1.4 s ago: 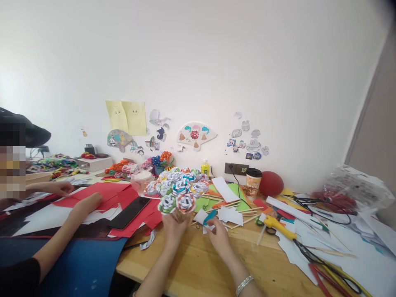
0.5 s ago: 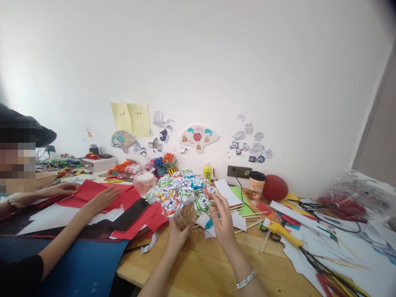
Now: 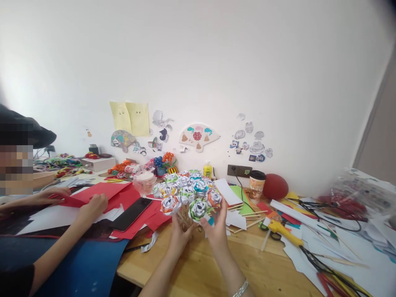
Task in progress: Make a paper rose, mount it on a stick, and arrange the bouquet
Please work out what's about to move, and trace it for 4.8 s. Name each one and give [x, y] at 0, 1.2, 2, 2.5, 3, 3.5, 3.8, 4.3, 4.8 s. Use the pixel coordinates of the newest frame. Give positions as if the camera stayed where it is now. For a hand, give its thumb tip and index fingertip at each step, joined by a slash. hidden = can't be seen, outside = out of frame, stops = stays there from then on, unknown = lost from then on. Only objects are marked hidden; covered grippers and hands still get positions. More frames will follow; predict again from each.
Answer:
bouquet of paper roses in a clear cup: [191, 208] [184, 205] [183, 206] [182, 207] [181, 206] [188, 208] [188, 209] [187, 208] [190, 206]
yellow and white paper rose on a stick: hidden [177, 195] [159, 197] [189, 209] [290, 239] [224, 198] [220, 201] [218, 206] [219, 200]
left hand: [195, 221]/[182, 206] [187, 218]/[177, 210] [187, 222]/[176, 211] [194, 220]/[189, 212] [191, 219]/[180, 204] [197, 225]/[182, 204] [198, 226]/[184, 204] [199, 227]/[189, 209] [199, 225]/[187, 205]
right hand: [205, 216]/[222, 197] [194, 223]/[200, 209] [194, 220]/[197, 207] [194, 224]/[193, 219] [244, 224]/[235, 223] [211, 209]/[207, 209] [211, 213]/[204, 207] [205, 214]/[199, 209] [202, 215]/[201, 204]

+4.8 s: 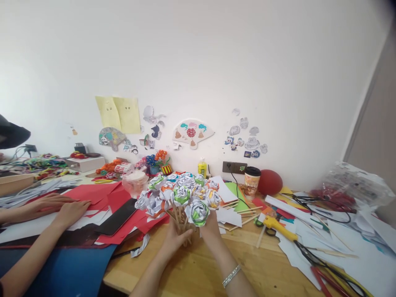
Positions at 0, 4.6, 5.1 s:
bouquet of paper roses in a clear cup: [183, 206] [181, 214] [180, 215]
right hand: [196, 215]/[195, 203] [199, 214]/[193, 212] [199, 215]/[194, 214]

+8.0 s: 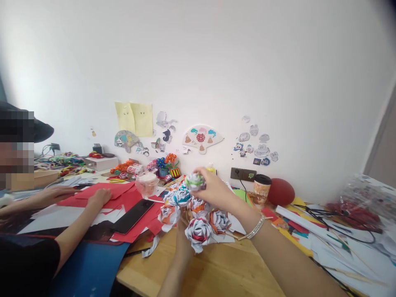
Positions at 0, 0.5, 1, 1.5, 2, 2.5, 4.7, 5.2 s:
bouquet of paper roses in a clear cup: hidden hidden [196, 219] [197, 218] [199, 214] [186, 214] hidden hidden
green and white paper rose on a stick: [196, 181] [196, 185] [191, 188] [188, 190] [186, 190] hidden hidden hidden
right hand: [192, 191]/[192, 173] [192, 192]/[196, 181] [189, 193]/[192, 183] [192, 199]/[195, 192] [233, 178]/[232, 176] [197, 230]/[197, 220] [214, 254]/[219, 224] unknown

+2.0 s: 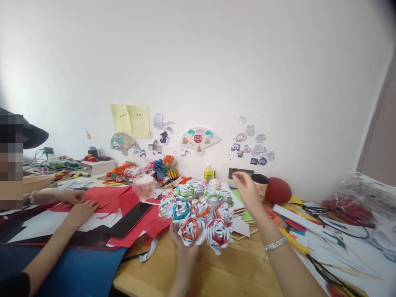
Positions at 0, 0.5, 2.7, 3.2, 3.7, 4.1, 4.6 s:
bouquet of paper roses in a clear cup: [197, 216] [184, 217] hidden hidden hidden [185, 199] [184, 199]
right hand: [231, 179]/[230, 177] [196, 232]/[196, 222] [213, 256]/[217, 226] unknown

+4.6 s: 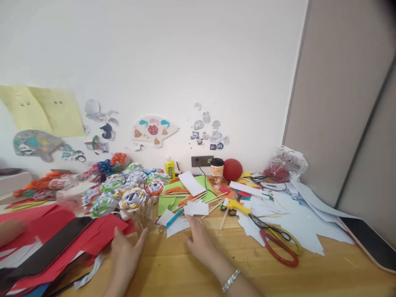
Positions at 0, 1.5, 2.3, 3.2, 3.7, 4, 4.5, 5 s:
white paper piece: [197, 209] [190, 206] [187, 219] [178, 210] [184, 210] [187, 215] [187, 215] [189, 222]
long white paper strip: [192, 184] [192, 184] [180, 198] [176, 203] [181, 204] [183, 209] [183, 211] [186, 215]
orange paper strip: hidden [185, 177] [185, 177] [185, 177] [185, 177] [185, 177] [184, 182] [179, 200]
right hand: [190, 238]/[186, 217] [192, 222]/[186, 225] [194, 209]/[185, 209] [208, 216]/[199, 207] [212, 203]/[206, 193] [195, 203]/[191, 203] [196, 192]/[196, 196] [213, 167]/[224, 159]

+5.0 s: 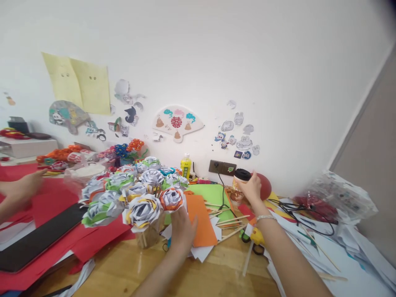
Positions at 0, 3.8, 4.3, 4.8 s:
white paper piece: [203, 246] [184, 229] stops
long white paper strip: [202, 238] [201, 222] stops
orange paper strip: [200, 220] [207, 215] [207, 215] [201, 210]
drink cup with black lid: [240, 186] [243, 269] [242, 268] [256, 232]
left hand: [195, 215]/[183, 197] [238, 290]/[245, 257] [236, 288]/[241, 255] [227, 260]/[224, 229]

